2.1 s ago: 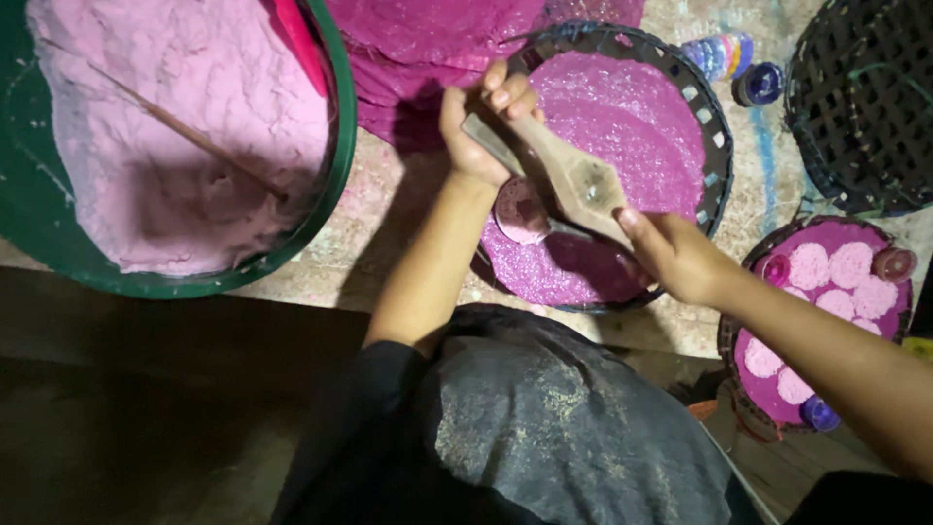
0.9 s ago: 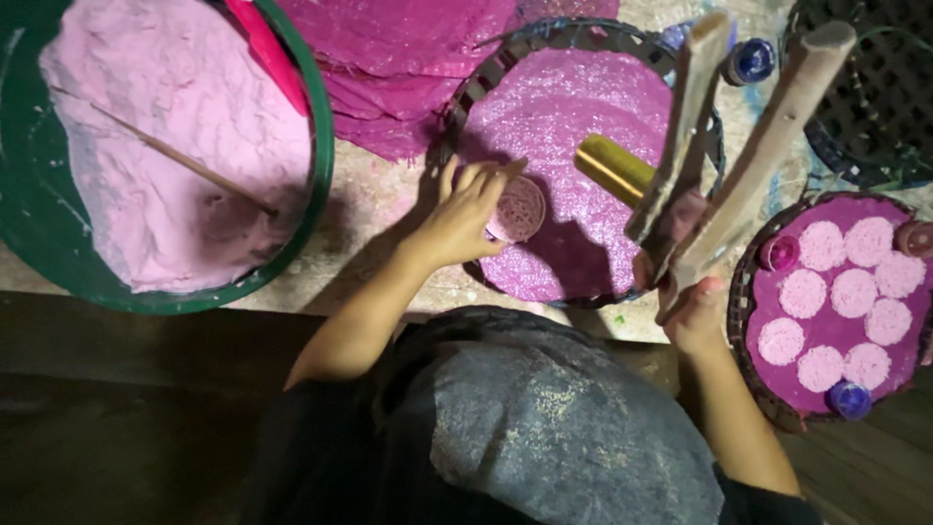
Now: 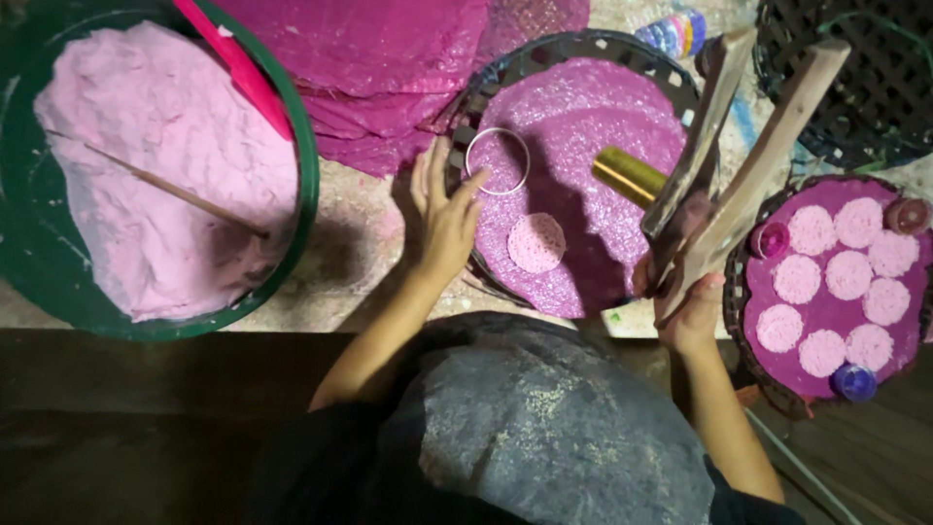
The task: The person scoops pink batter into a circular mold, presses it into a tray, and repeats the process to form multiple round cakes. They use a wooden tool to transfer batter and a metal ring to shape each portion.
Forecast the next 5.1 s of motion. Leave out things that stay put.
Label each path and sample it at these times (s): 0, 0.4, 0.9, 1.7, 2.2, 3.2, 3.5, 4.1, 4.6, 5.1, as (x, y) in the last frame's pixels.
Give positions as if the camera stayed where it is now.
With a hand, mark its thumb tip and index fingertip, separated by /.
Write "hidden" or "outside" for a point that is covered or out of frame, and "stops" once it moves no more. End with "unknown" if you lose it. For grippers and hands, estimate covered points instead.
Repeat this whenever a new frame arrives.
wooden dough press with brass cylinder: (703, 197) (697, 196) (563, 182) (541, 150) (524, 168) (546, 413) (555, 394) (360, 229) (172, 273) (57, 245)
thin round ring mold: (497, 162) (513, 186) stops
left hand: (474, 204)/(478, 176) (505, 222)/(509, 215) (412, 73)/(471, 93) (427, 67)/(448, 94) (415, 86)/(435, 111) (559, 373)/(563, 361) (517, 388)/(528, 361) (372, 288)/(380, 280) (208, 314)/(192, 293) (134, 276)/(120, 265)
right hand: (725, 284)/(675, 237) (714, 292)/(671, 254) (619, 199)/(617, 249) (587, 169)/(607, 192) (576, 178)/(595, 215) (656, 423)/(646, 360) (687, 396)/(672, 357) (416, 248)/(348, 180) (238, 196)/(211, 192) (279, 145)/(274, 126)

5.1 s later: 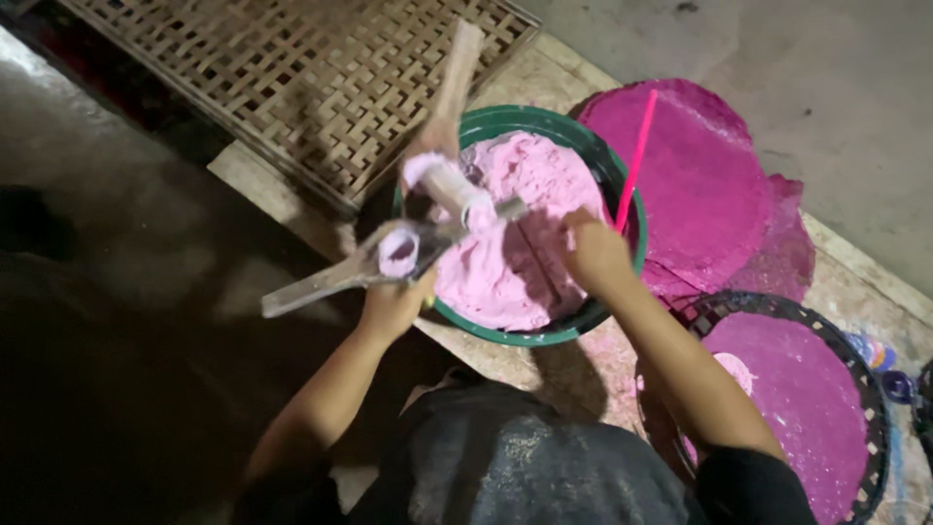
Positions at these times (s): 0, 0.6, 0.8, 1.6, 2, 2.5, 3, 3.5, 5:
wooden dough press with brass cylinder: (415, 219) (411, 214) (411, 213) (477, 249) (489, 238) (480, 228) (440, 162) (429, 156) (859, 432)
wooden batter stick: (536, 260) (482, 211) (489, 243) (519, 269) (507, 261) (514, 241) (497, 257) (491, 251) (508, 223)
left hand: (435, 268)/(433, 255) (436, 231)/(425, 218) (437, 229)/(424, 214) (481, 275)/(473, 237) (491, 265)/(486, 215) (478, 249)/(474, 200) (464, 198)/(440, 161) (448, 192)/(421, 145) (831, 348)/(928, 326)
right hand: (553, 247)/(557, 234) (503, 225)/(496, 215) (504, 254)/(504, 246) (578, 297)/(562, 281) (546, 278)/(532, 251) (542, 278)/(537, 254) (524, 285)/(511, 244) (525, 289)/(513, 255) (915, 520)/(785, 492)

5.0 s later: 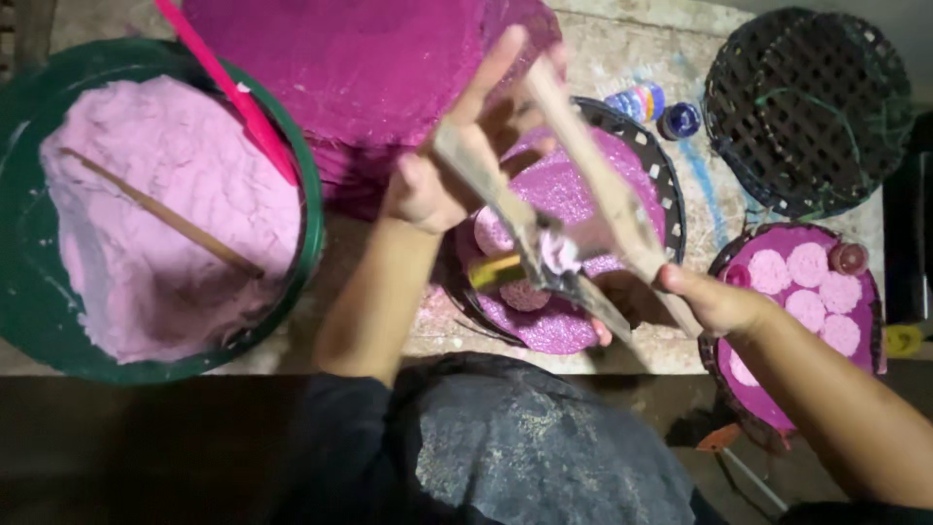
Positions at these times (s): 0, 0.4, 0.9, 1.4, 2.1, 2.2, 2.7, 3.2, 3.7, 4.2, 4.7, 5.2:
wooden dough press with brass cylinder: (576, 233) (569, 211) (562, 208) (581, 210) (674, 262) (682, 265) (691, 269) (707, 276) (685, 274) (699, 290) (675, 277) (568, 234)
thin round ring mold: (499, 230) (499, 230) (499, 230) (499, 230) (501, 232) (502, 231) (498, 230) (509, 157) (479, 208) (492, 233) (515, 235) (513, 241)
black woven tray with purple liner: (566, 226) (566, 226) (566, 226) (566, 226) (566, 226) (566, 226) (566, 226) (566, 226) (565, 208) stops
left hand: (452, 194)/(535, 103) (463, 111)/(492, 101) (458, 91)/(489, 101) (494, 213)/(499, 186) (489, 264)/(511, 232) (489, 262)/(509, 219) (496, 268)/(499, 188) (501, 181)/(486, 104) (451, 244)/(436, 204) (488, 268)/(488, 187) (520, 259)/(508, 173) (462, 142)/(489, 137)
right hand: (668, 273)/(590, 295) (636, 241)/(604, 278) (609, 246)/(593, 285) (635, 254)/(590, 275) (694, 336)/(625, 287) (702, 342)/(635, 289) (713, 343)/(642, 288) (705, 353)/(643, 287) (671, 338)/(640, 322) (683, 359)/(636, 297) (674, 347)/(625, 298) (627, 254)/(603, 305)

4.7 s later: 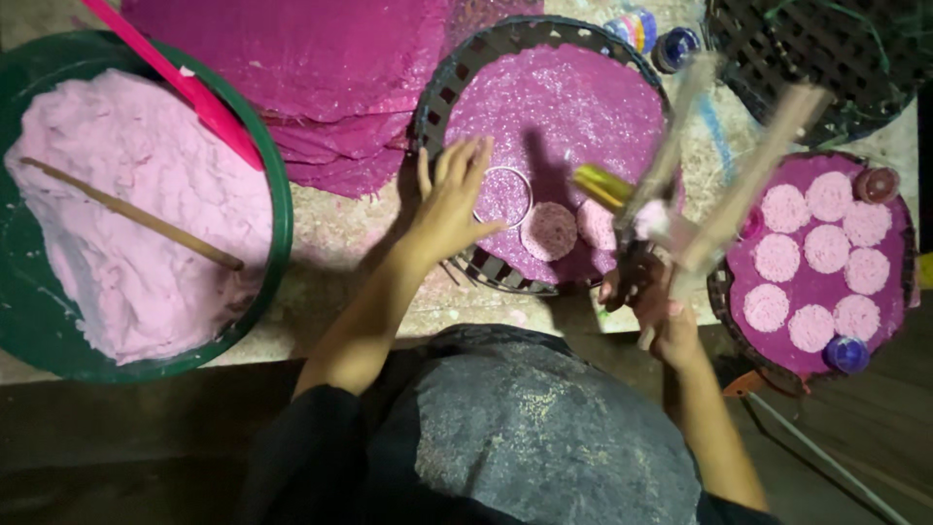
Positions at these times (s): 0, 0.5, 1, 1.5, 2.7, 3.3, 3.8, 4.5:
wooden dough press with brass cylinder: (674, 226) (551, 191) (526, 182) (509, 162) (599, 159) (687, 185) (581, 164) (508, 123)
thin round ring mold: (501, 197) (499, 204) (499, 204) (499, 204) (499, 204) (497, 141) (487, 133) (487, 133)
left hand: (510, 222)/(487, 131) (424, 103)/(452, 94) (400, 116)/(426, 110) (388, 71)/(413, 80) (485, 205)/(487, 135) (501, 183)/(492, 84) (476, 71)/(512, 44) (380, 44)/(409, 70)
right hand: (673, 301)/(622, 254) (617, 207)/(599, 262) (574, 200)/(595, 252) (551, 193)/(565, 221) (648, 227)/(602, 218) (714, 253)/(656, 226) (631, 200)/(608, 236) (550, 127)/(583, 170)

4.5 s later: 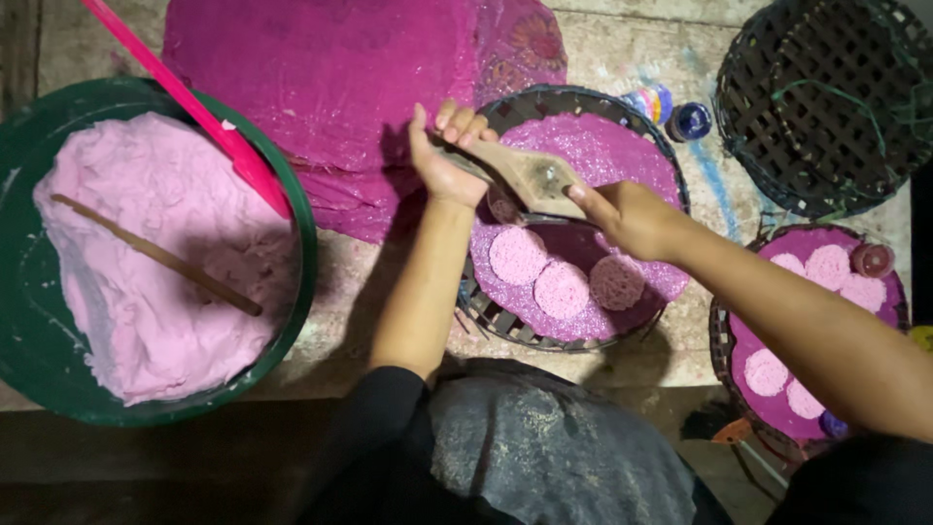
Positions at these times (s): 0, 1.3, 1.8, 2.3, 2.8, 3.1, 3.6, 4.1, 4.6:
wooden dough press with brass cylinder: (532, 182) (540, 168) (434, 468) (184, 410) (20, 291) (53, 278) (50, 283) (11, 297) outside
wooden batter stick: (159, 254) (159, 254) (159, 254) (159, 254) (198, 199) (165, 210) (145, 267) (88, 273) (135, 230)
left hand: (414, 101)/(440, 127) (514, 176)/(499, 138) (422, 419)/(426, 405) (134, 472)/(214, 406) (87, 297)/(90, 300) (115, 278)/(128, 284) (108, 277)/(121, 272) (43, 295)/outside (32, 337)/outside
right hand: (574, 190)/(600, 230) (597, 243)/(623, 201) (493, 462)/(494, 402) (327, 284)/(290, 278) (221, 217)/(220, 185) (193, 198)/(187, 188) (176, 262)/(170, 259) (206, 243)/(180, 239) (168, 225)/(141, 224)

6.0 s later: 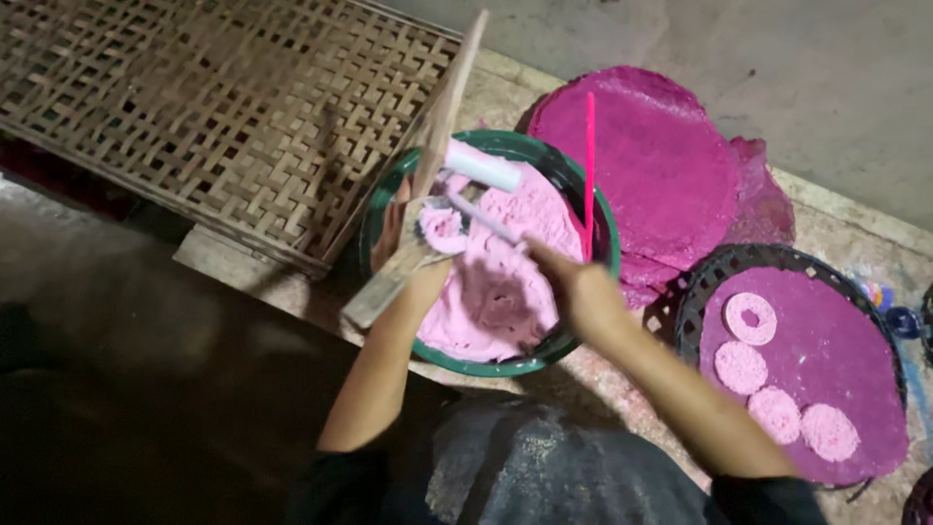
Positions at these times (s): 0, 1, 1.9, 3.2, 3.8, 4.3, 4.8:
wooden dough press with brass cylinder: (433, 204) (452, 245) (722, 417) (802, 305) (807, 309) (899, 367) outside
wooden batter stick: (499, 230) (477, 282) (459, 259) stops
left hand: (449, 226)/(415, 181) (436, 249)/(422, 208) (670, 442)/(691, 407) (755, 197)/(763, 220) (737, 261)/(734, 274) (706, 328)/(731, 314) (703, 345)/(765, 288)
right hand: (541, 279)/(529, 245) (533, 310)/(507, 270) (851, 465)/(926, 423) (838, 344)/(818, 389) (853, 354)/(827, 387) (923, 429)/(856, 396) outside/(924, 455)

